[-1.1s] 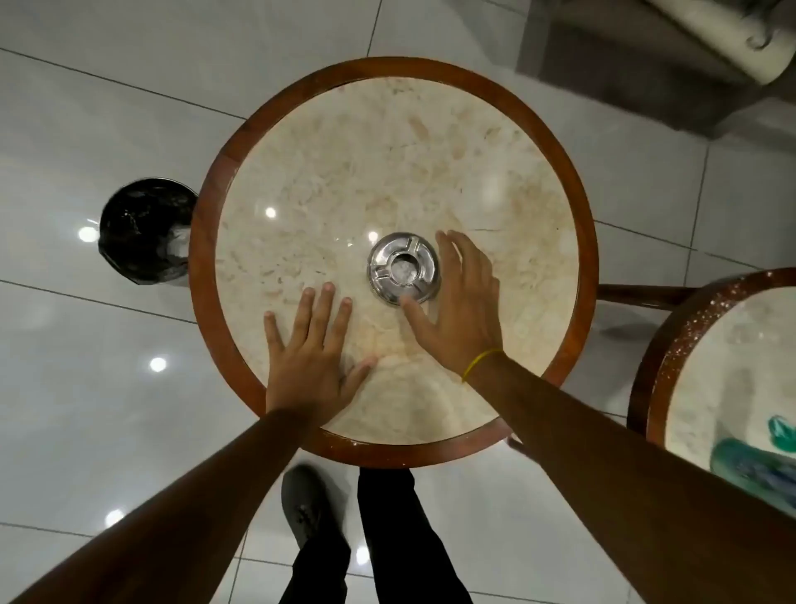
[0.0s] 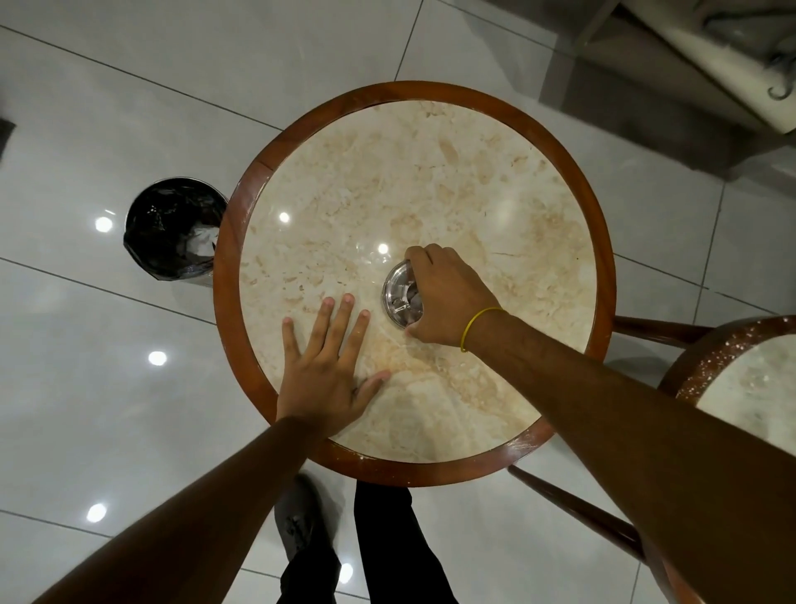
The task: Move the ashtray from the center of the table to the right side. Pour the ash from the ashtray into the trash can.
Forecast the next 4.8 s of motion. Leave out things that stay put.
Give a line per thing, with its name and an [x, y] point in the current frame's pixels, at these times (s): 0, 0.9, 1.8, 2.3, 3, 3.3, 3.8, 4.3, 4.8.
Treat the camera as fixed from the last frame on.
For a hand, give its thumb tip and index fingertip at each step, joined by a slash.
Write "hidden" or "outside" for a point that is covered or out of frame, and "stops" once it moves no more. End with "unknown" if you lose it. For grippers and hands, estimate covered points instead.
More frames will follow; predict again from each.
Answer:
notched metal ashtray lid: [410, 293] [498, 289] [498, 305] stops
round metal ashtray bowl: hidden [416, 292] [325, 219] [151, 181] [119, 206] [118, 203] [113, 194] [118, 202] [116, 202]
right hand: [409, 331]/[411, 261] [482, 324]/[514, 254] [360, 221]/[337, 193] [166, 160]/[144, 154] [135, 196]/[122, 187] [142, 194]/[126, 186] [134, 187]/[120, 177] [133, 190]/[122, 181] [139, 192]/[122, 184]

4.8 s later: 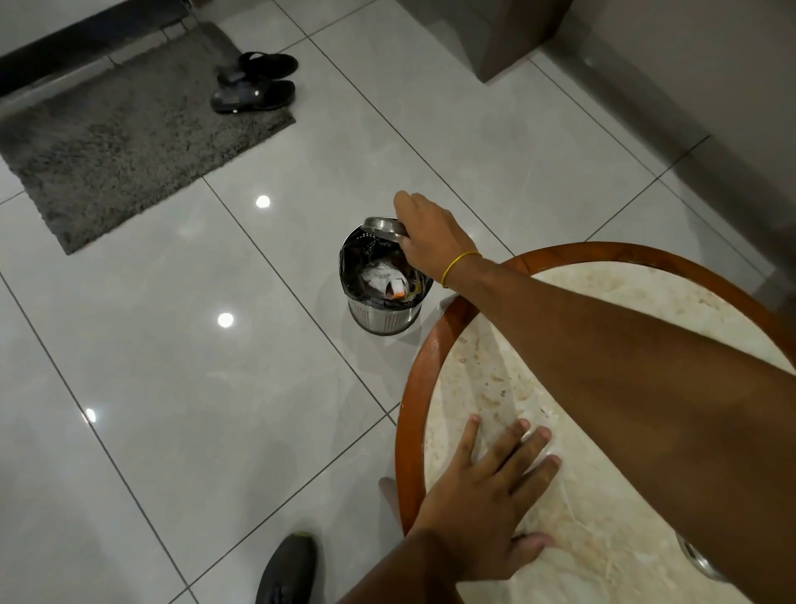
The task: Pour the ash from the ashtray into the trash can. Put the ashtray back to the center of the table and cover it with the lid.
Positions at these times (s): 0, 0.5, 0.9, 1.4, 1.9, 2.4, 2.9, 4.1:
notched metal ashtray lid: [699, 559] [699, 559] [699, 559] [699, 559] [699, 559] [723, 530] [712, 519] [601, 451]
round metal ashtray bowl: [387, 229] [402, 233] [445, 204] [619, 375] [634, 470] [631, 470] [631, 470] hidden
right hand: [413, 233]/[406, 220] [429, 236]/[426, 225] [466, 227]/[475, 207] [649, 388]/[650, 379] [678, 486]/[670, 482] [735, 530]/[778, 485] [689, 548]/[736, 498] [597, 496]/[625, 424]

